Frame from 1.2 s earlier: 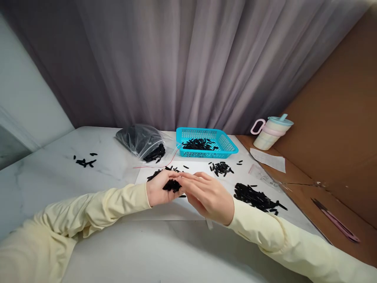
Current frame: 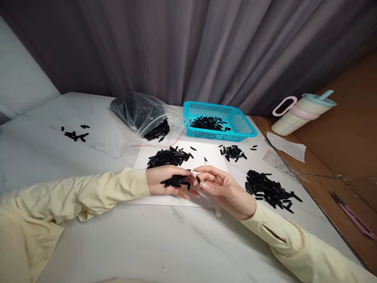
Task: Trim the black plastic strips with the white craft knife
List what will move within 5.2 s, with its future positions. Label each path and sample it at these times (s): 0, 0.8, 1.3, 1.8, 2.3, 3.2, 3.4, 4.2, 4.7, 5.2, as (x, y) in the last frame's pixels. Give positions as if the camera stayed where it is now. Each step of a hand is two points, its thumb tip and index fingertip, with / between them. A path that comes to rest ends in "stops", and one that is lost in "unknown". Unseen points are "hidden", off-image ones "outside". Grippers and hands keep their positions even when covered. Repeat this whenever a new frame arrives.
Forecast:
black plastic strip: (198, 179) (195, 194) (195, 190) (195, 187) (197, 187) (196, 186) stops
left hand: (195, 175)/(195, 183) (194, 190)/(188, 193) (193, 187)/(187, 194) (193, 187)/(188, 192) (193, 187)/(190, 191) (192, 186)/(189, 187) stops
right hand: (201, 184)/(195, 173) (200, 199)/(196, 191) (197, 195)/(198, 185) (199, 189)/(201, 177) (200, 189)/(202, 179) (200, 189)/(202, 178) stops

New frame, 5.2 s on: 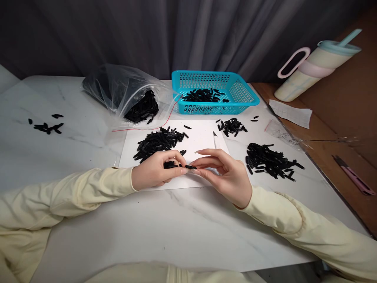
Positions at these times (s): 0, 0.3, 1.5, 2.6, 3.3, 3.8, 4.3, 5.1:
handful of black plastic strips: (170, 164) (169, 164) (168, 162) (167, 162) (167, 161) (167, 161) (170, 165) (166, 157)
left hand: (188, 170)/(184, 169) (189, 167)/(186, 169) (186, 163)/(183, 169) (187, 161)/(179, 169) (186, 162)/(180, 167) (186, 163)/(180, 168) (191, 166)/(185, 171) (180, 140)/(182, 156)
right hand: (197, 170)/(198, 155) (198, 170)/(198, 157) (197, 172)/(197, 158) (197, 172)/(198, 160) (196, 170)/(200, 154) (197, 169)/(200, 154) (197, 172)/(201, 155) (290, 153)/(259, 137)

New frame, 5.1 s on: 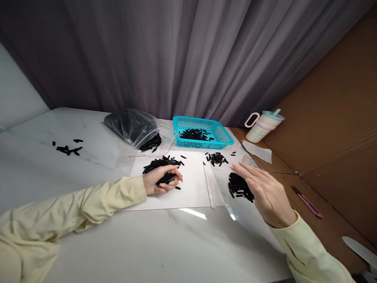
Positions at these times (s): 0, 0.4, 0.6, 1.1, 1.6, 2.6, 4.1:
handful of black plastic strips: (167, 179) (167, 180) (166, 182) (165, 181) (168, 185) hidden (165, 171)
left hand: (178, 166)/(180, 179) (179, 164)/(182, 179) (178, 164)/(183, 181) (180, 168)/(182, 182) (185, 178)/(183, 187) (182, 192)/(168, 197) (169, 182)/(166, 157)
right hand: (249, 178)/(232, 168) (201, 180)/(178, 176) (186, 179)/(173, 181) (173, 177)/(172, 182) (188, 170)/(190, 174) (184, 168)/(183, 170) (189, 172)/(183, 168)

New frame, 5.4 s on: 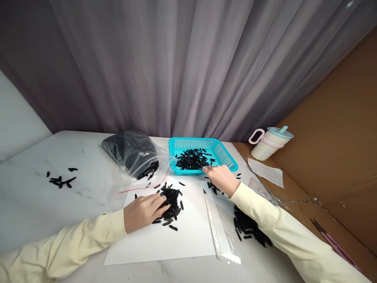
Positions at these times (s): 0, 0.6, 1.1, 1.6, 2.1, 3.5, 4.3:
handful of black plastic strips: (166, 204) (158, 193) (165, 194) (171, 195) (164, 199) (165, 203) (165, 204)
black plastic strip: hidden hidden hidden (179, 188) (182, 200) (181, 203) (181, 204)
left hand: (165, 206)/(168, 205) (168, 179)/(166, 188) unknown
right hand: (212, 172)/(207, 173) (169, 208)/(161, 201) (175, 209)/(166, 209) (182, 190)/(181, 186) (186, 201)/(183, 200) (185, 199)/(185, 203) (185, 199)/(184, 205)

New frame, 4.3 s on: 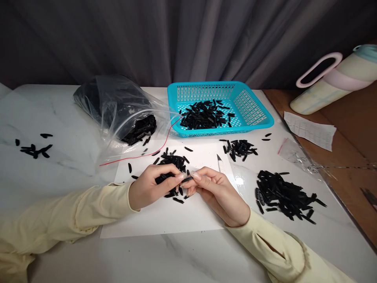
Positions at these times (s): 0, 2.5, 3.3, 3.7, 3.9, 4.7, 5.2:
handful of black plastic strips: (166, 178) (170, 187) (172, 193) (165, 179) (165, 183) stops
black plastic strip: (187, 179) hidden hidden (188, 191) stops
left hand: (181, 174)/(178, 186) (183, 188)/(184, 193) (179, 191)/(190, 191) (182, 179)/(179, 187) (183, 184)/(185, 188) (183, 185)/(183, 191) (182, 185)/(180, 193)
right hand: (193, 173)/(193, 181) (183, 205)/(190, 198) (178, 202)/(186, 207) (187, 197)/(198, 207) (186, 198)/(198, 207) (186, 198)/(192, 204) (186, 198)/(187, 196)

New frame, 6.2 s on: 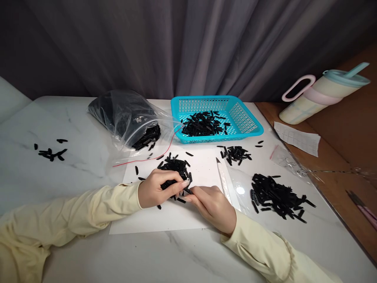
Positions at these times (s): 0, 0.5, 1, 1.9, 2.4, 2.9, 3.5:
black plastic strip: (188, 190) (187, 192) (190, 184) (192, 183) (191, 184) stops
left hand: (185, 183)/(181, 195) (186, 185)/(183, 194) (186, 181)/(183, 190) (187, 186)/(189, 186) (186, 183)/(188, 191) (186, 182)/(186, 193) (187, 183)/(185, 194)
right hand: (187, 197)/(198, 207) (184, 198)/(186, 194) (192, 190)/(186, 179) (193, 189)/(195, 191) (196, 191)/(193, 193) (196, 191)/(188, 184) (195, 192)/(187, 185)

